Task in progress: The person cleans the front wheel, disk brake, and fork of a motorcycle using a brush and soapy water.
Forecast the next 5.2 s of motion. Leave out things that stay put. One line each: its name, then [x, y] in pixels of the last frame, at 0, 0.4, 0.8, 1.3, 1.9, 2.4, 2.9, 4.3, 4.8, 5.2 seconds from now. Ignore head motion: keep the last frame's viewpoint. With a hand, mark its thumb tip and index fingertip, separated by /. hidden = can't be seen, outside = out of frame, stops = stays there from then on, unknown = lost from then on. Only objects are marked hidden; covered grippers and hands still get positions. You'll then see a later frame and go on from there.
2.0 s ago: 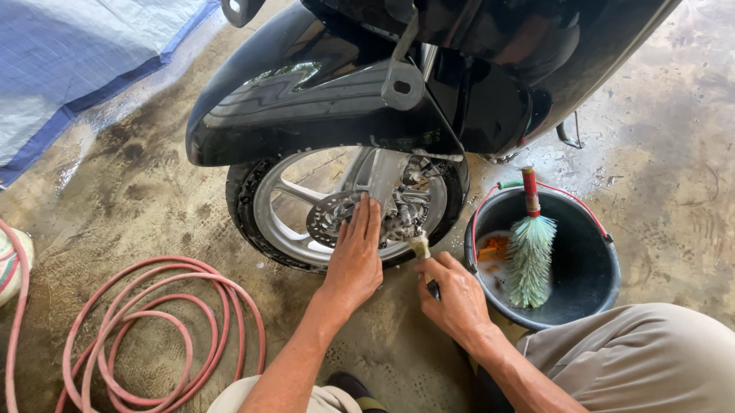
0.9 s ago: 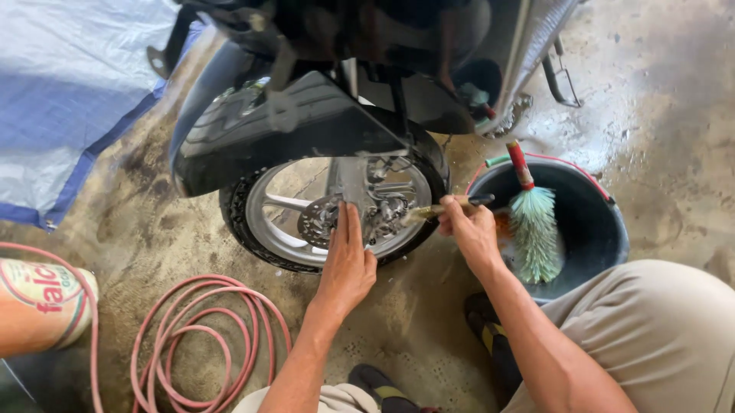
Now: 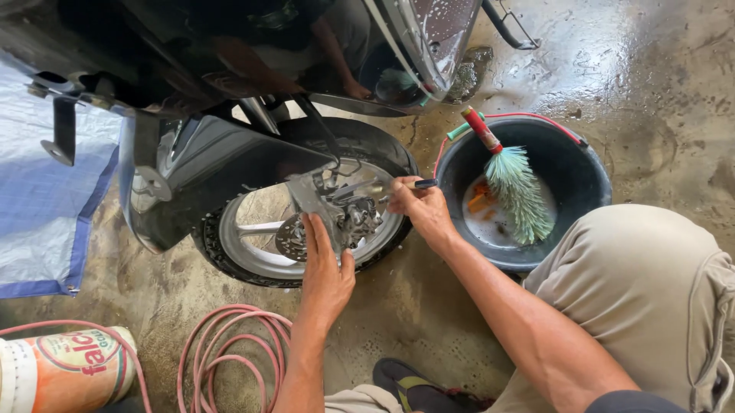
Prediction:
small black-tipped paintbrush: [396, 188] [394, 190] [406, 181] [383, 176] [376, 166] [364, 174] [372, 171] [377, 171] [397, 177] [402, 200]
right hand: [396, 184]/[394, 182] [388, 187]/[387, 186] [397, 177]/[395, 187] [374, 175]/[373, 176] [371, 164]/[371, 181] [363, 177]/[359, 191] [371, 173]/[369, 186] [379, 173]/[379, 189] [389, 173]/[388, 178] [393, 192]/[396, 208]

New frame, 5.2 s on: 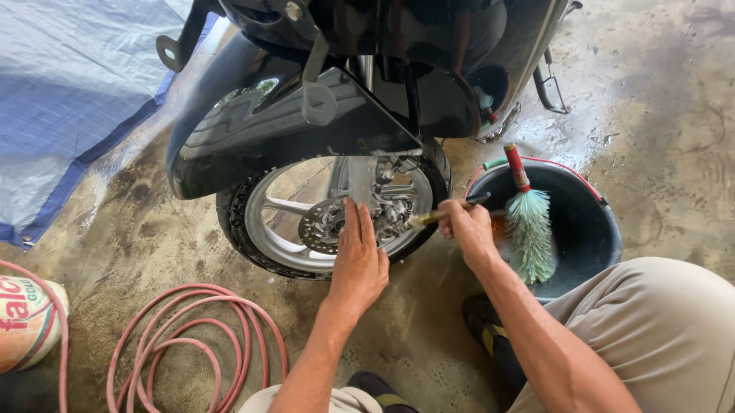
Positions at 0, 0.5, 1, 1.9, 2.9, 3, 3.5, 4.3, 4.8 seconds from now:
small black-tipped paintbrush: [448, 211] [453, 209] [449, 217] [418, 257] [438, 230] [434, 228] [418, 221] [435, 216] [393, 232]
right hand: [441, 202]/[439, 217] [450, 201]/[447, 209] [446, 209]/[446, 223] [413, 268]/[406, 258] [439, 240]/[427, 233] [429, 237]/[417, 229] [410, 226]/[404, 218] [424, 214]/[418, 204] [383, 236]/[376, 221]

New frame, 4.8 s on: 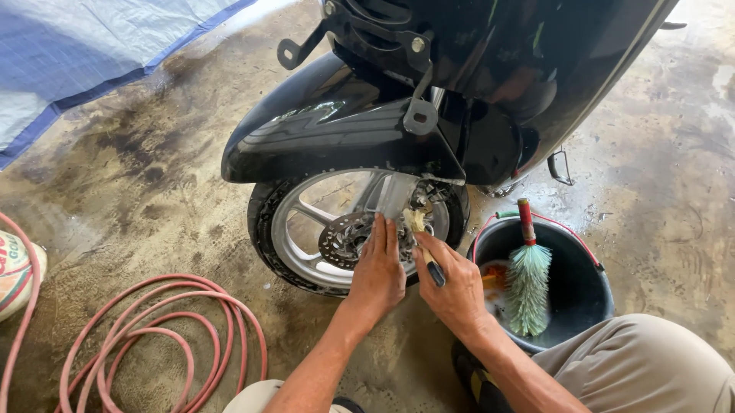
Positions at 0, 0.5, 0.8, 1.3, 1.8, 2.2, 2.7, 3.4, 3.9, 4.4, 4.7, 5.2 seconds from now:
small black-tipped paintbrush: [426, 249] [404, 243] [427, 249] [451, 238] [462, 232] [464, 236] [442, 232] [451, 240] [450, 248] [441, 267] [438, 268] [444, 261]
right hand: [415, 251]/[413, 235] [401, 253]/[396, 233] [427, 262]/[420, 240] [451, 242]/[444, 232] [466, 224]/[458, 225] [469, 232]/[458, 231] [443, 233]/[438, 232] [449, 239]/[442, 237] [447, 246]/[441, 245] [438, 269]/[432, 265] [434, 269]/[430, 267] [439, 262]/[433, 258]

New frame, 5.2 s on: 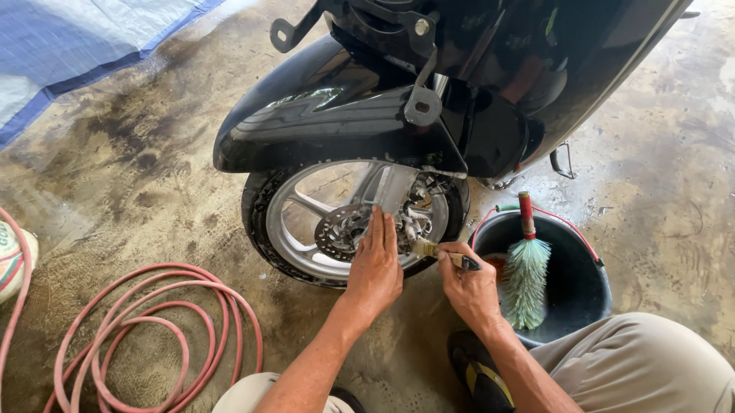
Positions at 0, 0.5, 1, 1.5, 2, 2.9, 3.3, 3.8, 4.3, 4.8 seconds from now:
small black-tipped paintbrush: [446, 255] [441, 262] [438, 258] [438, 257] [450, 250] [437, 260] [438, 257] [451, 248] [449, 249] [460, 244]
right hand: [440, 255]/[434, 252] [438, 262]/[431, 262] [433, 259]/[428, 254] [433, 256]/[430, 249] [444, 251]/[440, 245] [432, 260]/[429, 255] [433, 258]/[431, 252] [447, 248]/[443, 244] [440, 250]/[437, 246] [464, 240]/[458, 239]

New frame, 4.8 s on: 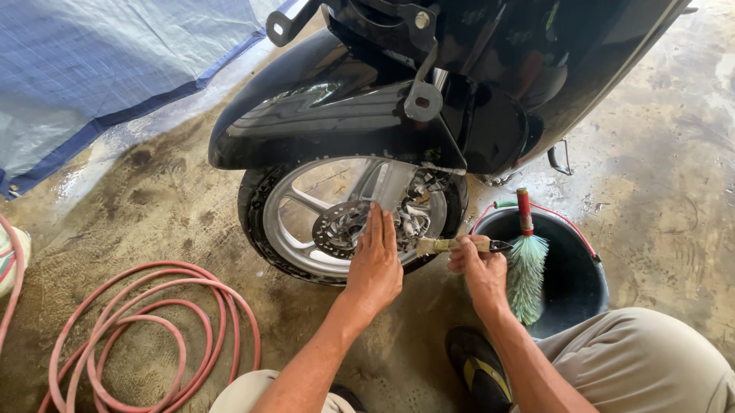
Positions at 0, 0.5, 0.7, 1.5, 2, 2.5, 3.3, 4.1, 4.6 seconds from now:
small black-tipped paintbrush: [461, 244] [462, 243] [467, 232] [466, 219] [464, 212] [471, 221] [420, 239] [420, 249] [455, 235]
right hand: [465, 240]/[459, 239] [467, 239]/[463, 238] [474, 229]/[469, 228] [474, 211]/[467, 218] [470, 200]/[462, 208] [479, 213]/[469, 228] [416, 239]/[409, 234] [416, 257]/[411, 251] [452, 237]/[443, 233]

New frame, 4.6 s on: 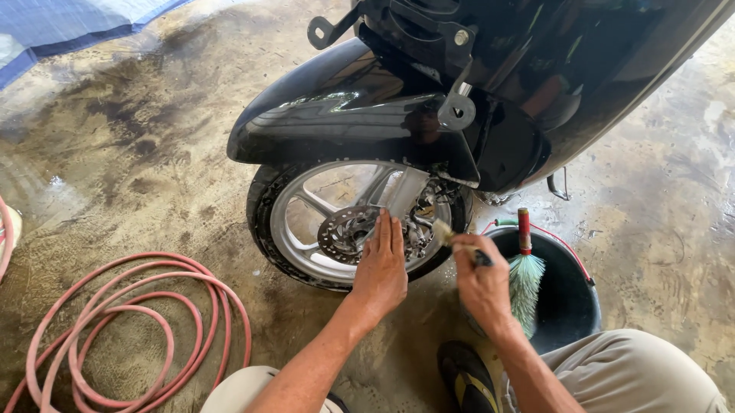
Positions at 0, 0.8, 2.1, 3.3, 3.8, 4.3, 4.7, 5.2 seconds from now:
small black-tipped paintbrush: [463, 244] [474, 223] [466, 249] [461, 245] [457, 234] [456, 238] [470, 230] [477, 215]
left hand: [392, 267]/[395, 219] [395, 265]/[395, 218] [395, 261]/[393, 214] [392, 263]/[394, 215] [393, 262]/[393, 217] [396, 252]/[394, 211] stops
right hand: [459, 246]/[451, 242] [483, 213]/[470, 222] [467, 243]/[462, 245] [458, 244]/[449, 241] [447, 231]/[442, 227] [452, 244]/[445, 237] [465, 230]/[454, 222] [471, 216]/[461, 208]

